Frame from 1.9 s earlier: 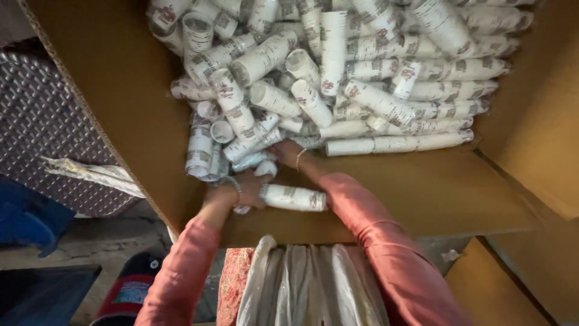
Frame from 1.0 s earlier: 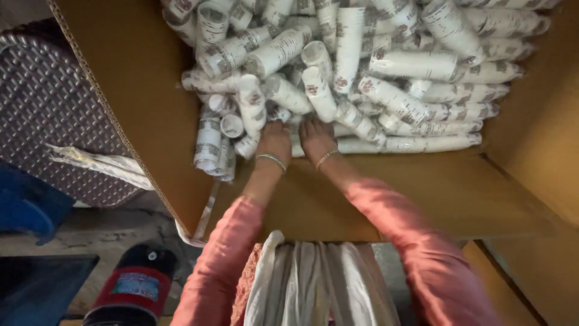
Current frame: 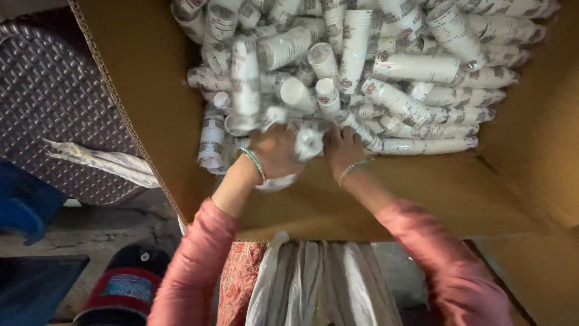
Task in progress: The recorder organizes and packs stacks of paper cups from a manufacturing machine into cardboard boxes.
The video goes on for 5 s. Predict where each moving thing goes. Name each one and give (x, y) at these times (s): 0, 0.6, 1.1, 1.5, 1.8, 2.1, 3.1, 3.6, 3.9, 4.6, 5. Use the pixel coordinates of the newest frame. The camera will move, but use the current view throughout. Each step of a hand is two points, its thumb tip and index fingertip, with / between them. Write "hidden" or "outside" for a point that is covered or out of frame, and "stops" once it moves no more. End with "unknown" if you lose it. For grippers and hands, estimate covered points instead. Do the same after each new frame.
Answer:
long wrapped stack of paper cups: (356, 52) (356, 52) (356, 52) (356, 52) (356, 52) (356, 52) (369, 33) (421, 45) stops
wrapped stack of paper cups: (245, 81) (305, 28) (305, 28) (305, 28) (305, 28) (305, 28) (305, 28) (305, 28) (305, 28) hidden hidden
wrapped stack of paper cups: (297, 94) (297, 94) (297, 94) (311, 77) (313, 75) (306, 76) (314, 81) (314, 81) (314, 81) (298, 112) (299, 88)
wrapped stack of paper cups: (323, 62) (323, 62) (323, 62) (323, 62) (323, 62) (323, 62) (323, 62) (333, 79) (336, 114) hidden hidden
left hand: (302, 168)/(291, 128) (274, 135)/(270, 136) (295, 146)/(291, 143) (316, 114)/(313, 112) (308, 106)/(300, 108) (304, 105)/(296, 106) (325, 165)/(309, 147) (315, 98)/(306, 98) (327, 118)/(300, 79) (296, 146)/(284, 123) (313, 132)/(305, 125)
right hand: (335, 153)/(329, 136) (303, 148)/(296, 136) (323, 134)/(315, 121) (335, 150)/(345, 151) (322, 153)/(314, 134) (321, 151)/(317, 135) (352, 60)/(379, 53) (322, 97)/(341, 77) (332, 124)/(330, 104) (324, 112)/(324, 98) (327, 61)/(349, 39)

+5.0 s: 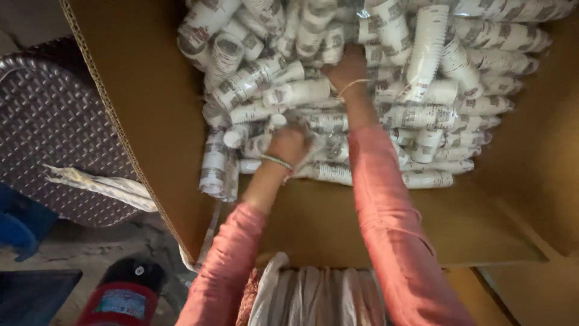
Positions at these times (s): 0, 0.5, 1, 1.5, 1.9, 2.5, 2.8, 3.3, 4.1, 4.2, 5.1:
wrapped stack of paper cups: (312, 32) (312, 32) (288, 42) (341, 64) (336, 72) (336, 72) hidden hidden hidden hidden hidden
bunch of wrapped paper cup stacks: hidden hidden hidden hidden hidden (234, 90) (234, 90) (234, 90) (234, 90) (234, 90) (256, 111)
left hand: (311, 138)/(303, 130) (287, 126)/(278, 102) (326, 175)/(327, 166) (317, 119)/(316, 118) (313, 117)/(310, 115) (305, 53)/(293, 37) (304, 66)/(288, 53) (290, 77)/(273, 54) (303, 63)/(282, 30) (312, 87)/(293, 61) (240, 142)/(232, 127)
right hand: (324, 66)/(348, 43) (328, 120)/(324, 100) (294, 62)/(305, 30) (344, 97)/(350, 82) (322, 25)/outside (369, 73)/(376, 64) (340, 92)/(339, 62) (324, 85)/(320, 53) (344, 59)/(354, 19) (339, 61)/(346, 36) (312, 40)/(302, 29)

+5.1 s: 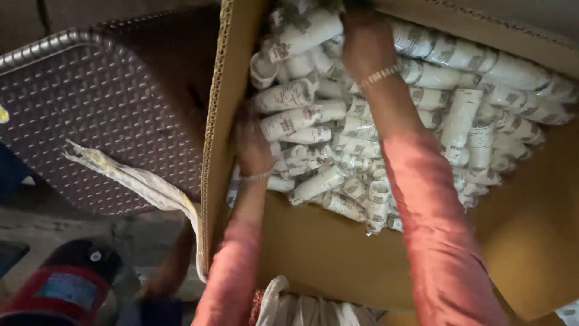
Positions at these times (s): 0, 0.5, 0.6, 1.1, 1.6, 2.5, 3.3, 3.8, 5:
bunch of wrapped paper cup stacks: (288, 95) (291, 108) (302, 135) (401, 227) (407, 221) (413, 243) (415, 229) stops
left hand: (258, 123)/(253, 106) (252, 105)/(258, 102) (272, 123)/(289, 123) (385, 245)/(375, 247) (261, 187)/(250, 182) (373, 232)/(366, 221) (291, 195)/(275, 191) (286, 188)/(287, 188) (261, 200)/(257, 192)
right hand: (350, 30)/(341, 17) (306, 100)/(306, 70) (320, 127)/(320, 97) (425, 218)/(428, 208) (256, 150)/(271, 151) (430, 230)/(450, 216) (303, 198)/(312, 186) (312, 217)/(293, 200) (271, 164)/(277, 159)

